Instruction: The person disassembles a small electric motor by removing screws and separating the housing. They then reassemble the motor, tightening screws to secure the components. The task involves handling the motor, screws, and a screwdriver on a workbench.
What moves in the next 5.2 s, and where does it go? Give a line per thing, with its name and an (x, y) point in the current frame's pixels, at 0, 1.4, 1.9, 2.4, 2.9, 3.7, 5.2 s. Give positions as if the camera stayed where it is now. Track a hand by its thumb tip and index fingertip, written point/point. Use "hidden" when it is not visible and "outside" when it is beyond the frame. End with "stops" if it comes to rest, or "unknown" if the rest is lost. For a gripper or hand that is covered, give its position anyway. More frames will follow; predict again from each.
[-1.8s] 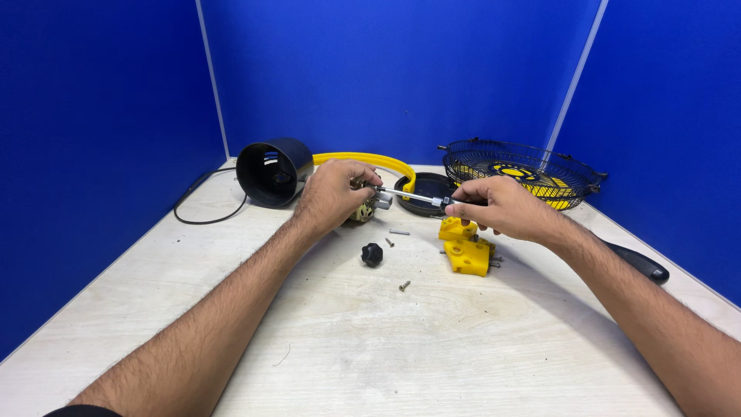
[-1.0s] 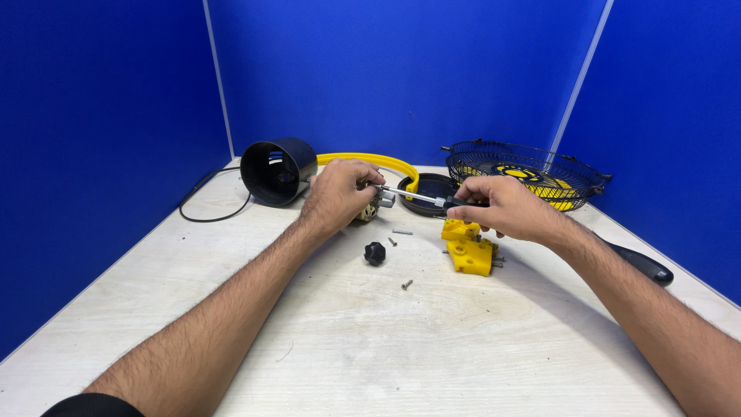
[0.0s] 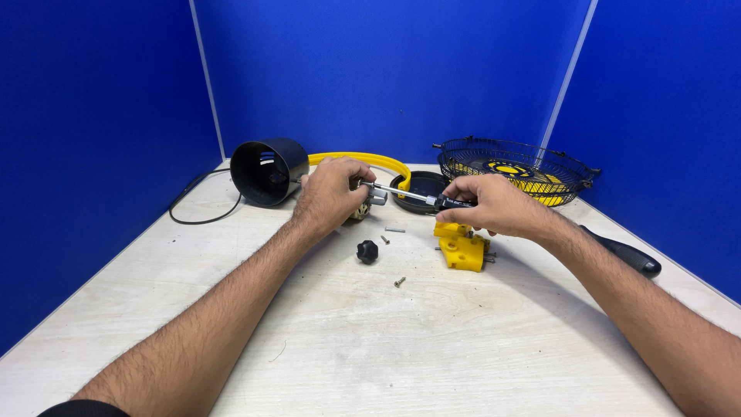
left hand: (363, 189)/(368, 185) (359, 187)/(347, 167) stops

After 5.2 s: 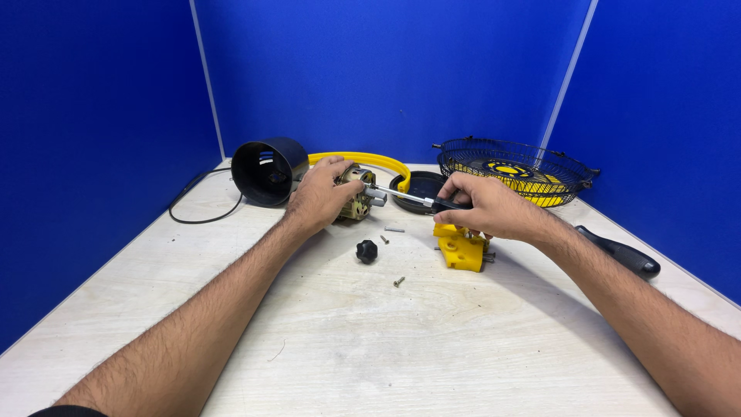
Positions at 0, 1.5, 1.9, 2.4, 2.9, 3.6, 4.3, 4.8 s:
left hand: (358, 187)/(347, 167) (359, 189)/(346, 167) (358, 187)/(347, 167) (359, 187)/(346, 165) (364, 184)/(355, 151) (374, 194)/(368, 187) stops

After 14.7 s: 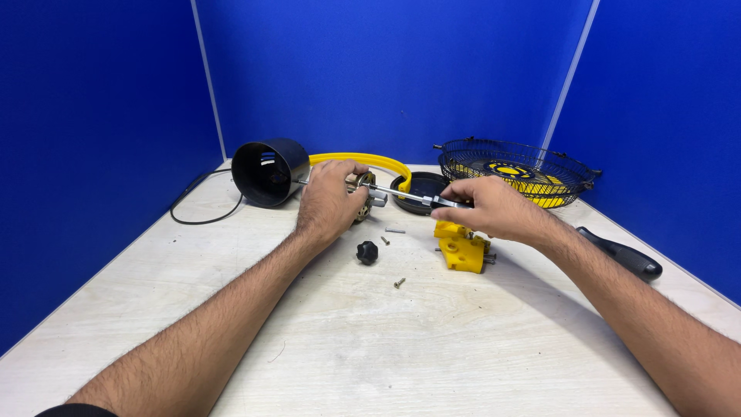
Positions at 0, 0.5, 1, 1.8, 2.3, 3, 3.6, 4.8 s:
black-handled screwdriver: (435, 202) (436, 203) (437, 204) (437, 203) (437, 203) (437, 203) (448, 196) (445, 223)
left hand: (361, 190)/(359, 175) (362, 189)/(360, 174) (361, 192)/(343, 155) (364, 193)/(329, 152) (364, 192)/(329, 150) (363, 193)/(330, 150) (367, 194)/(337, 164) (346, 217)/(334, 166)
right hand: (441, 216)/(451, 211) (436, 216)/(445, 202) (441, 219)/(450, 206) (443, 214)/(450, 212) (440, 219)/(448, 207) (443, 221)/(449, 203) (452, 213)/(455, 193) (452, 235)/(451, 220)

